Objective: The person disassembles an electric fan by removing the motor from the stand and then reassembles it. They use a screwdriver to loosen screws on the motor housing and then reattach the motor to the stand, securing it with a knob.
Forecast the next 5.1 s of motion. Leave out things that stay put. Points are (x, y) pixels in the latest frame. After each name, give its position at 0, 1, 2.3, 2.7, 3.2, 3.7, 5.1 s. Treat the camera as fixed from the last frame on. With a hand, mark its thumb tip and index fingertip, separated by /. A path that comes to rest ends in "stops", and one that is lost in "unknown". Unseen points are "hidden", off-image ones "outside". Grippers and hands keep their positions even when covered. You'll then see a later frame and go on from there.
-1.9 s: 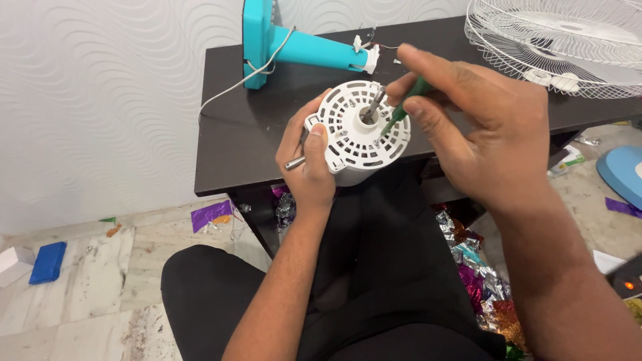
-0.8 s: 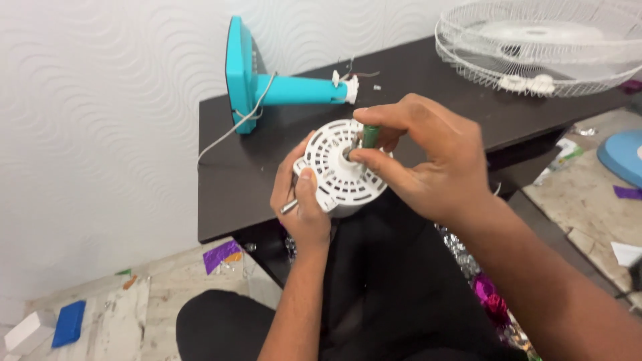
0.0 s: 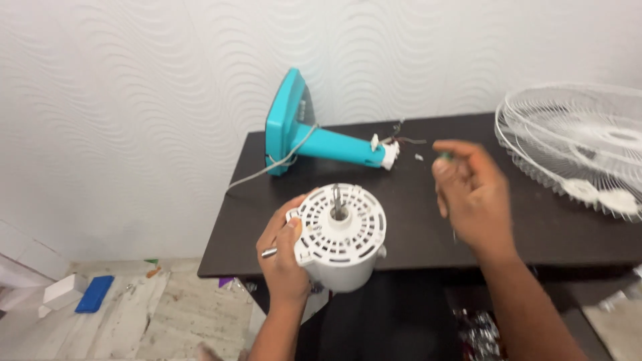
white fan motor housing: (341, 237) (450, 156) (391, 169) (408, 166) (410, 159) (380, 103) (432, 152)
green screwdriver: (448, 186) (488, 172) (431, 185) (444, 184) (451, 183) hidden (475, 181)
left hand: (291, 221)/(307, 202) (383, 130)/(396, 123) (365, 154)/(377, 151) (386, 170)/(374, 164) (378, 237)/(350, 179) outside/(382, 289) (323, 150)/(296, 150)
right hand: (435, 168)/(434, 152) (432, 187)/(467, 148) (377, 208)/(421, 173) (390, 203)/(439, 171) (398, 193)/(447, 164) (390, 183)/(437, 154) (416, 177)/(467, 162)

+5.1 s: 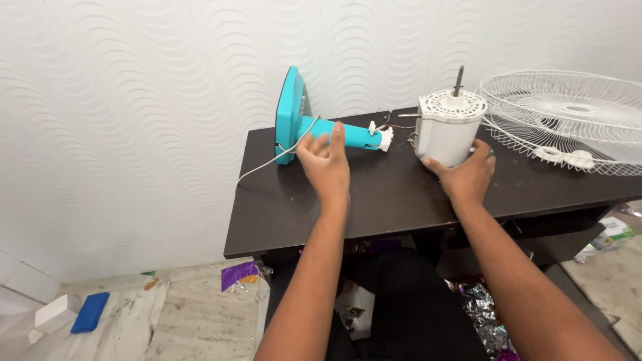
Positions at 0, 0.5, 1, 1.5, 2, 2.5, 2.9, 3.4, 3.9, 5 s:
green screwdriver: (488, 155) (514, 164) (459, 174) stops
teal fan stand with base: (314, 128) (314, 124) (268, 138) (271, 137) (287, 136) (284, 136) (281, 139) stops
white wing knob: (372, 127) (372, 127) (333, 136) (335, 158) (345, 163) (343, 166) (342, 164) stops
left hand: (344, 126)/(314, 131) (356, 123)/(350, 131) (319, 141)/(313, 141) (321, 157)/(313, 149) (331, 166)/(326, 158) (331, 161)/(326, 155) (329, 160)/(322, 154) stops
right hand: (427, 159)/(476, 144) (477, 142)/(500, 153) (495, 142)/(508, 148) (343, 174)/(345, 156) (340, 162)/(345, 160) (369, 159)/(365, 158) (360, 170)/(356, 164) (356, 178)/(353, 168) (357, 179)/(349, 181) (363, 175)/(352, 172)

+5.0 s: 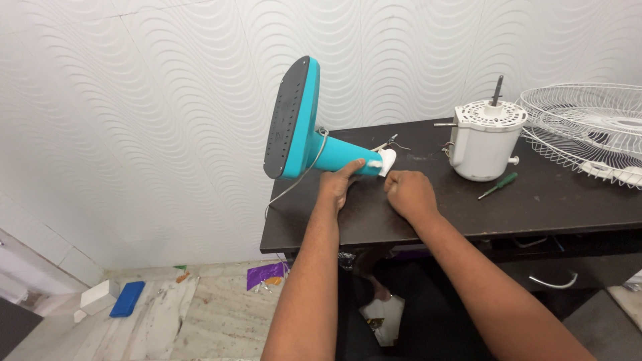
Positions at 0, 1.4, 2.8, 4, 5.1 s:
right hand: (395, 181)/(384, 178) (391, 177)/(385, 172) (390, 178)/(385, 172) (394, 176)/(385, 169) (395, 176)/(387, 164)

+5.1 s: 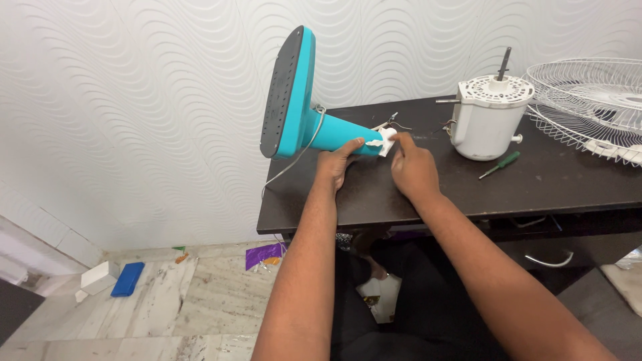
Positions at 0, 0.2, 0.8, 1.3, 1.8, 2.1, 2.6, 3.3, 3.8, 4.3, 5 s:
right hand: (397, 157)/(390, 144) (395, 157)/(388, 153) (394, 167)/(383, 162) (396, 164)/(385, 163) (394, 158)/(383, 151) (389, 162)/(378, 153) (393, 162)/(383, 142) (392, 164)/(377, 149) (388, 162)/(377, 151) (392, 166)/(373, 150) (393, 157)/(386, 140)

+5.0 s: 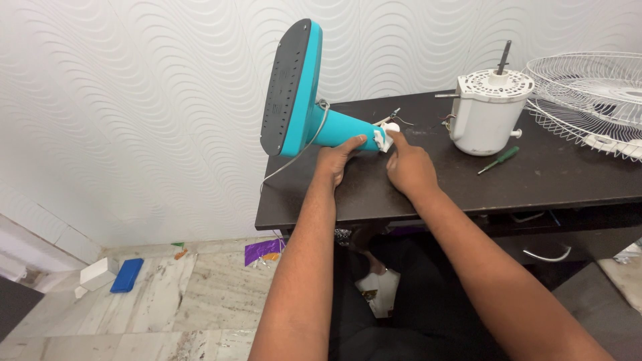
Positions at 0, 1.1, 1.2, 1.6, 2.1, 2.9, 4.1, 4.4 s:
right hand: (392, 152)/(385, 134) (393, 159)/(380, 139) (394, 157)/(383, 142) (393, 158)/(378, 137) (392, 158)/(382, 143) (392, 159)/(378, 146) (392, 156)/(380, 141) (394, 160)/(377, 141)

